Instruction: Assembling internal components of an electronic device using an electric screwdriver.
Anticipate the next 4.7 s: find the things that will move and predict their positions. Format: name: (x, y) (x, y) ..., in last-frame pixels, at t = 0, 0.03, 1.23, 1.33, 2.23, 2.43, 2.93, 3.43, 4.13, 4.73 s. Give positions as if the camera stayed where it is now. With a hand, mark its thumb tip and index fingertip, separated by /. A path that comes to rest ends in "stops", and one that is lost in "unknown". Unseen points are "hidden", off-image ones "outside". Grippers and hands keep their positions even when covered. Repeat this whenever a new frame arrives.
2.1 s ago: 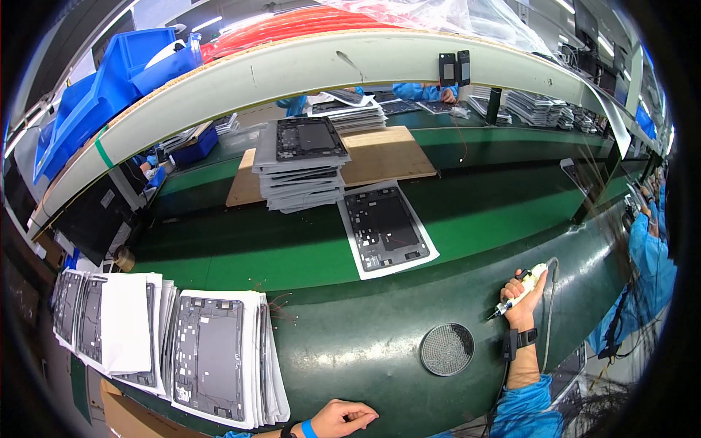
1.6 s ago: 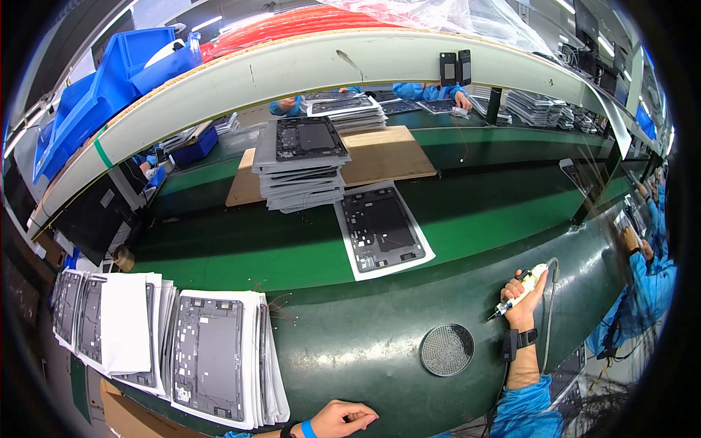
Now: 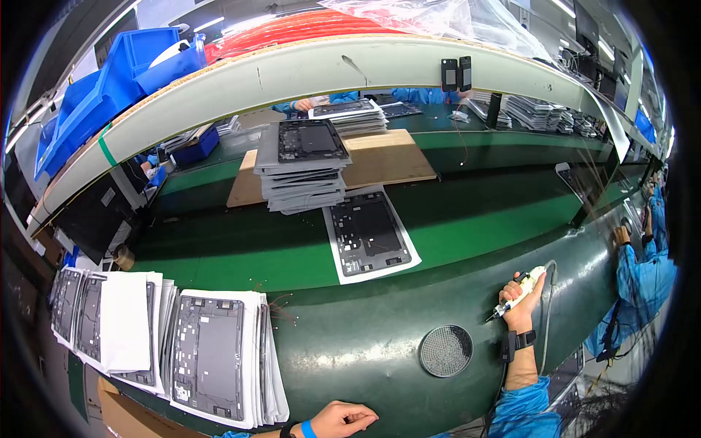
dark tablet housing on white sheet: (369, 233) (369, 233) (369, 233) (369, 233) (369, 233) (363, 230) (359, 232) (355, 234) (350, 235) (345, 234)
left hand: (370, 419)/(373, 418) (370, 419)/(373, 417) (369, 407)/(375, 406) (369, 400)/(376, 399) (360, 275)/(359, 263) (358, 269)/(354, 268) (352, 270)/(351, 270) (349, 272)/(347, 274) (349, 272)/(345, 271) (345, 270)/(341, 269)

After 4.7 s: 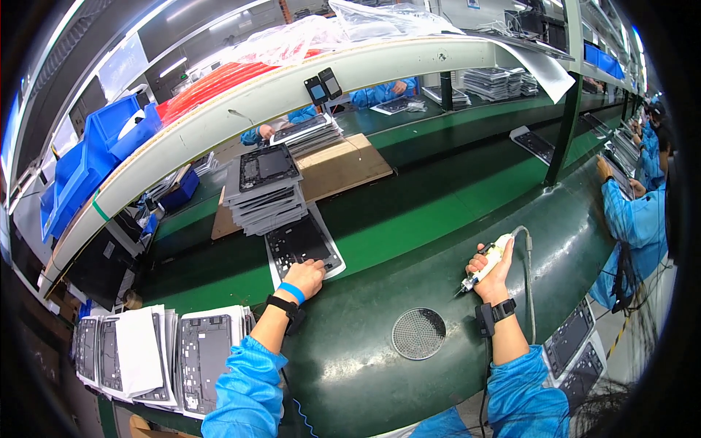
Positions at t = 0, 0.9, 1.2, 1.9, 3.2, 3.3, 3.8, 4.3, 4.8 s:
dark tablet housing on white sheet: (302, 245) (296, 248) (298, 248) (323, 320) (358, 394) (358, 392) (357, 395) (357, 391) (360, 397)
left hand: (320, 278)/(316, 278) (320, 282)/(315, 277) (315, 274)/(313, 274) (334, 372)/(336, 362) (335, 388)/(331, 373) (351, 375)/(354, 355) (363, 381)/(367, 358) outside outside
right hand: (515, 239)/(484, 248) (514, 238)/(483, 248) (519, 240)/(487, 248) (513, 240)/(480, 248) (515, 235)/(483, 244) (515, 235)/(484, 245) (517, 233)/(489, 241) (518, 226)/(486, 237) (502, 245)/(490, 250)

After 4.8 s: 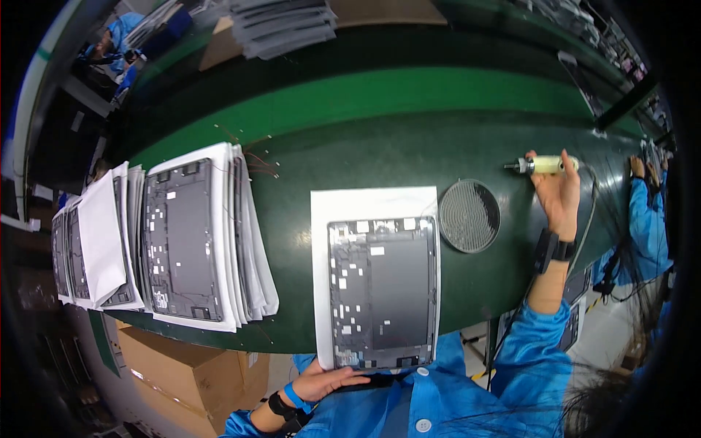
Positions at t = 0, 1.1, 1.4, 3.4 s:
dark tablet housing on white sheet: (382, 291) (103, 270) (146, 255) (141, 263)
left hand: (344, 366)/(357, 348) (107, 362)/(109, 316) (136, 330)/(138, 297) (369, 344)/(379, 347)
right hand: (564, 152)/(544, 150) (333, 388)/(310, 365) unknown

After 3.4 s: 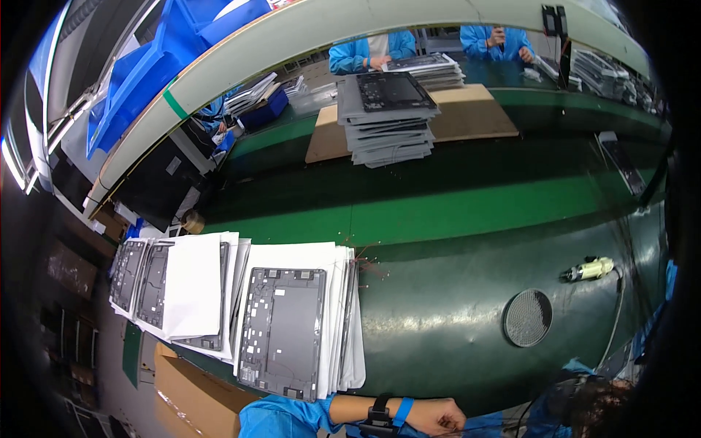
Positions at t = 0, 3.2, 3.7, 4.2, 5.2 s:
right hand: (481, 336)/(470, 332) outside outside/(290, 437) (426, 365)/(407, 368) (421, 359)/(404, 359)

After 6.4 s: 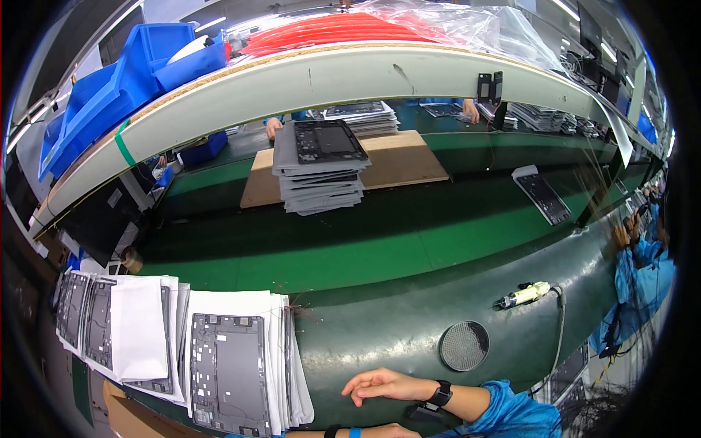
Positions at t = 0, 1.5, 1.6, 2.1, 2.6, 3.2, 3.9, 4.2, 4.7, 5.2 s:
left hand: outside outside outside outside outside outside (386, 413)/(376, 402) (384, 405)/(380, 407) stops

